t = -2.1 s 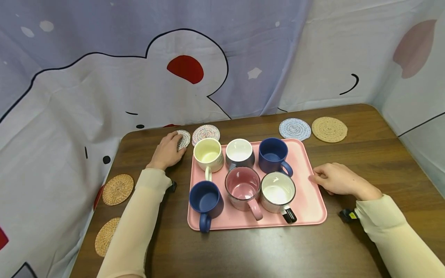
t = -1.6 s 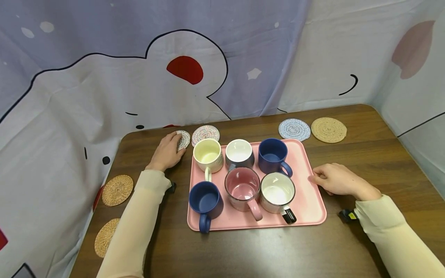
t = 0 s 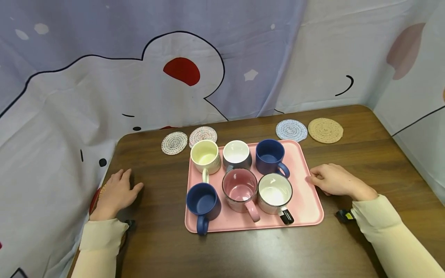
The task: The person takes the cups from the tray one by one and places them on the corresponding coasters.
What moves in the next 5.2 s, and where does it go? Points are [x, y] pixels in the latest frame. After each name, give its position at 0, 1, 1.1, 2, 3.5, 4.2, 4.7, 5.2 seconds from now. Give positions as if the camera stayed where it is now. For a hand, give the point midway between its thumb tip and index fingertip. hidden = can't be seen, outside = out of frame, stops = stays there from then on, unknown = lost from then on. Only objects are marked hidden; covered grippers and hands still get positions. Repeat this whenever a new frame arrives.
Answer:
round woven straw coaster: hidden [117, 189] [118, 188] [137, 181] [174, 172] stops
left hand: [137, 175] [120, 187] [121, 187] [139, 179] [175, 171] [177, 171] [175, 171] [168, 176]

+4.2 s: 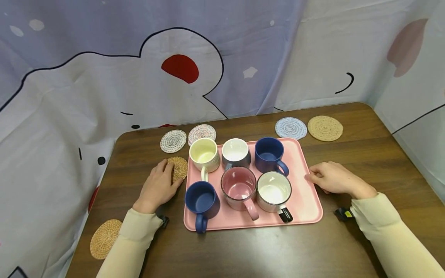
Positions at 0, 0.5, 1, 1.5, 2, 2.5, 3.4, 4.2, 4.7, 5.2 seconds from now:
round woven straw coaster: [106, 239] [106, 239] [106, 239] [106, 239] [110, 234] [113, 230] [127, 207] [140, 183] [141, 178] [141, 178]
left hand: [176, 169] [174, 169] [167, 175] [148, 186] [128, 204] [121, 221] [132, 202] [144, 178] [146, 172] [145, 172]

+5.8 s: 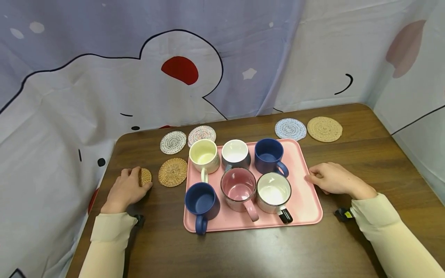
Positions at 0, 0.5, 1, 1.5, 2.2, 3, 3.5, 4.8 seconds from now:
left hand: [145, 174] [149, 169] [167, 163] [178, 162] [184, 163] [204, 175] [203, 176] [189, 166]
right hand: [305, 180] [305, 180] [312, 162] [309, 144] [303, 156] [303, 168] [305, 171] [304, 172]

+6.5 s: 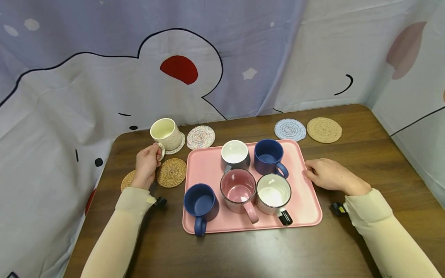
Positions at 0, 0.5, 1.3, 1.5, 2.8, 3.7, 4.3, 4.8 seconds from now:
navy blue mug: [202, 203] [202, 203] [202, 203] [202, 203] [202, 203] [202, 203] [199, 199] [198, 193]
left hand: [159, 148] [158, 147] [147, 149] [151, 154] [185, 219] [201, 226] [191, 219] [180, 207]

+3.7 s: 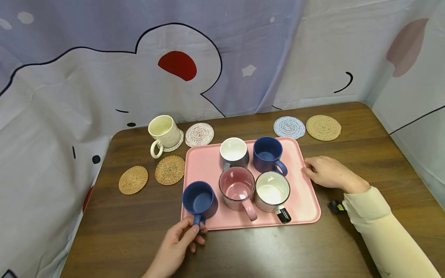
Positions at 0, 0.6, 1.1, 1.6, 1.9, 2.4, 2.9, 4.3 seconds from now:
navy blue mug: [200, 201] [198, 197] [196, 191] [192, 182] [181, 175] [147, 166] [128, 167] [121, 174]
left hand: [200, 224] [189, 216] [179, 205] [173, 197] [162, 189] [133, 180] [116, 181] [113, 187]

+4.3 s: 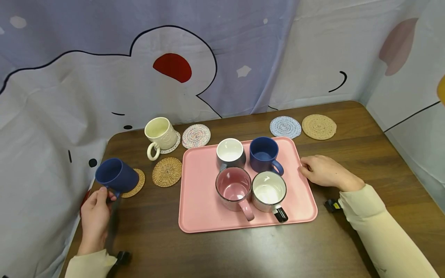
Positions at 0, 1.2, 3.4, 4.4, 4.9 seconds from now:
pink mug: [234, 190] [234, 190] [229, 189] [218, 194] [204, 192]
left hand: [109, 190] [128, 187] [234, 215] [192, 204] [176, 200]

